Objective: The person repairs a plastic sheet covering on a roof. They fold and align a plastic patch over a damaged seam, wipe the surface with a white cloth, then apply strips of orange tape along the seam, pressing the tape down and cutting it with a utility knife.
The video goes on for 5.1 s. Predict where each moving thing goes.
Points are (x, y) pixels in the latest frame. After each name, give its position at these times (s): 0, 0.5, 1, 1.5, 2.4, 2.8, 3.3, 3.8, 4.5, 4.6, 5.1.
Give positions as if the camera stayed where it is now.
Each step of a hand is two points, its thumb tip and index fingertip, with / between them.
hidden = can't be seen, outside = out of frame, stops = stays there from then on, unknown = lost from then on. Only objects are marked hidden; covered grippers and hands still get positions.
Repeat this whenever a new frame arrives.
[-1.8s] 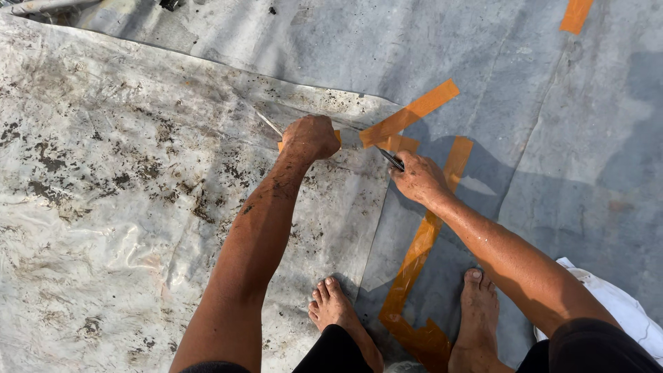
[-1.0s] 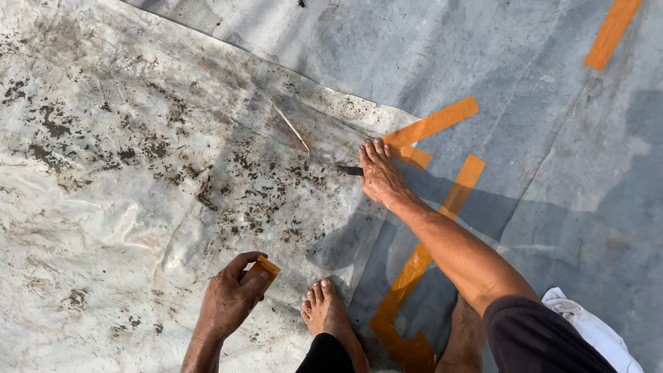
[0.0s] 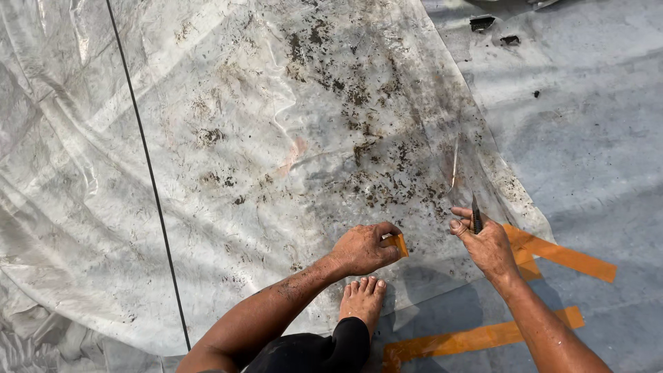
roll of orange tape: (395, 247) (406, 243) (456, 213) outside hidden hidden hidden hidden hidden hidden hidden
dark utility knife: (477, 218) (436, 232) (526, 213) outside hidden hidden hidden hidden hidden hidden hidden
left hand: (395, 255)/(394, 233) (408, 254)/(406, 231) (465, 245)/(484, 201) unknown
right hand: (450, 221)/(453, 208) (399, 240)/(406, 233) (478, 212)/(483, 210) outside unknown

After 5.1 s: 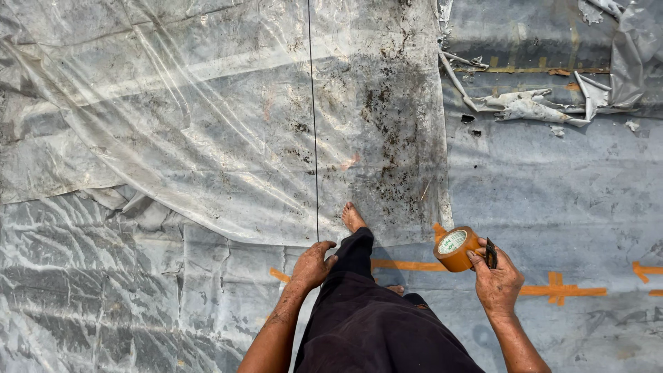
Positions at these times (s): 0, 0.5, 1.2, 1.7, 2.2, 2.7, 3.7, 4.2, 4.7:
roll of orange tape: (457, 249) (467, 206) (438, 188) (407, 228) (422, 252) (453, 274) (462, 319) (456, 330) (399, 293)
dark utility knife: (491, 254) (503, 213) (459, 194) (427, 236) (434, 269) (492, 311) (474, 342) (473, 360) (401, 356)
left hand: (337, 256)/(333, 243) (302, 218)/(299, 208) (314, 206)/(313, 197) (406, 237)/(416, 209) (424, 264)/(427, 248) (451, 278)/(458, 267) (458, 328)/(463, 314) (450, 338)/(461, 326) (402, 298)/(402, 289)
right hand: (473, 254)/(479, 246) (480, 206)/(486, 201) (444, 187)/(454, 178) (414, 231)/(419, 226) (431, 259)/(437, 257) (473, 287)/(493, 291) (471, 328)/(475, 327) (468, 343)/(482, 351) (404, 341)/(403, 347)

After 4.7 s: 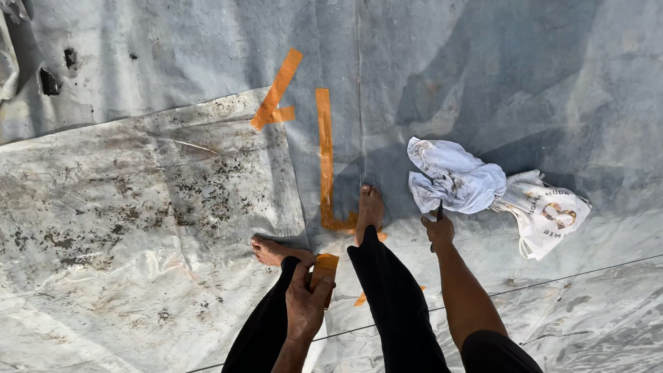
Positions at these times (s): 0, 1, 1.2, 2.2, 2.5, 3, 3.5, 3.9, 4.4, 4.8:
roll of orange tape: (323, 277) outside outside outside outside outside outside outside outside outside
dark utility knife: (439, 212) outside hidden (418, 275) (291, 362) (111, 371) (85, 358) outside outside outside
white cloth: (454, 178) (400, 267) outside outside outside outside outside outside outside outside
left hand: (329, 277)/(319, 261) outside unknown
right hand: (416, 208)/(427, 202) outside unknown

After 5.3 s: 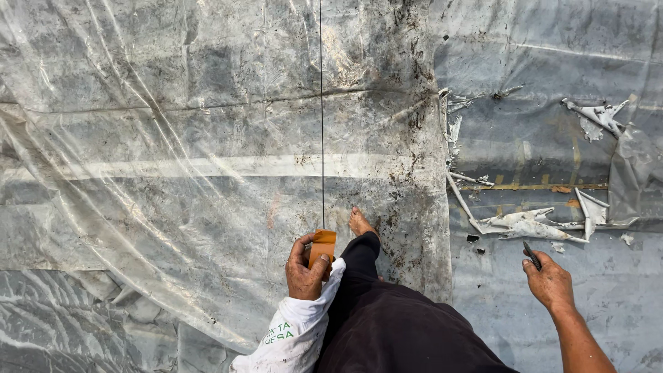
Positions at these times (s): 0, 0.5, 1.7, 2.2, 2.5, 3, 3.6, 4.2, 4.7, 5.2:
roll of orange tape: (322, 250) (321, 211) (306, 65) outside outside outside outside outside outside outside
dark utility knife: (531, 256) (515, 309) (521, 129) (495, 99) (502, 47) (524, 3) outside outside outside outside
white cloth: (290, 329) (288, 292) (290, 127) (295, 56) (296, 19) outside outside outside outside outside
left hand: (324, 257)/(317, 237) (322, 220)/(315, 200) (309, 67)/(300, 52) outside outside outside outside outside outside outside
right hand: (521, 260)/(526, 251) (502, 305)/(505, 303) (512, 127)/(515, 123) (486, 94)/(488, 93) (493, 47)/(494, 46) (516, 0)/(518, 3) outside outside outside outside

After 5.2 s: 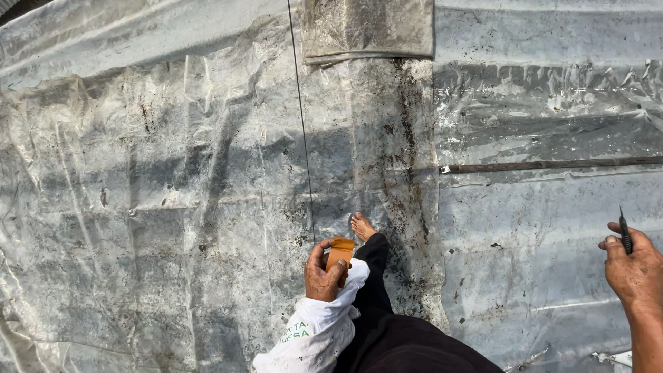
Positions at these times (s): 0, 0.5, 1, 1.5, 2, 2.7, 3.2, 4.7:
roll of orange tape: (339, 257) (341, 290) (345, 263) (328, 154) (317, 94) outside outside outside
dark utility knife: (625, 233) outside (531, 297) (529, 156) (487, 183) (484, 67) (491, 62) outside
white cloth: (309, 332) outside (308, 342) (288, 223) (281, 160) (273, 8) outside outside
left hand: (341, 263)/(335, 242) (342, 296)/(336, 273) (347, 269)/(344, 248) (331, 159)/(326, 140) (318, 100)/(312, 83) outside outside outside
right hand: (604, 244)/(605, 235) outside (520, 293)/(521, 285) (521, 159)/(520, 153) (480, 180)/(480, 179) (477, 65)/(476, 66) (480, 57)/(482, 61) outside

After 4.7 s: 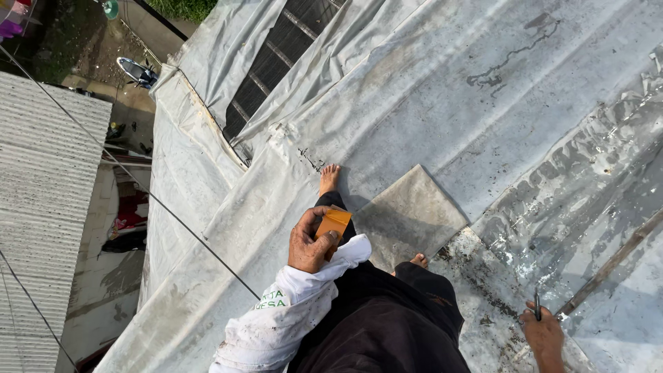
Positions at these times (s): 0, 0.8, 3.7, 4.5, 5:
roll of orange tape: (333, 225) (306, 125) (436, 166) (428, 159) (432, 165)
dark utility knife: (538, 307) (441, 277) hidden (413, 286) (385, 220)
white cloth: (282, 311) (239, 154) (387, 137) (396, 155) (398, 150)
folded plastic patch: (406, 220) (406, 220) hidden (435, 320) (435, 320)
left hand: (332, 234)/(333, 211) (303, 130)/(314, 115) (435, 160)/(449, 159) (430, 155)/(444, 154) (433, 159)/(447, 159)
right hand: (522, 304)/(522, 294) (429, 274)/(434, 271) unknown

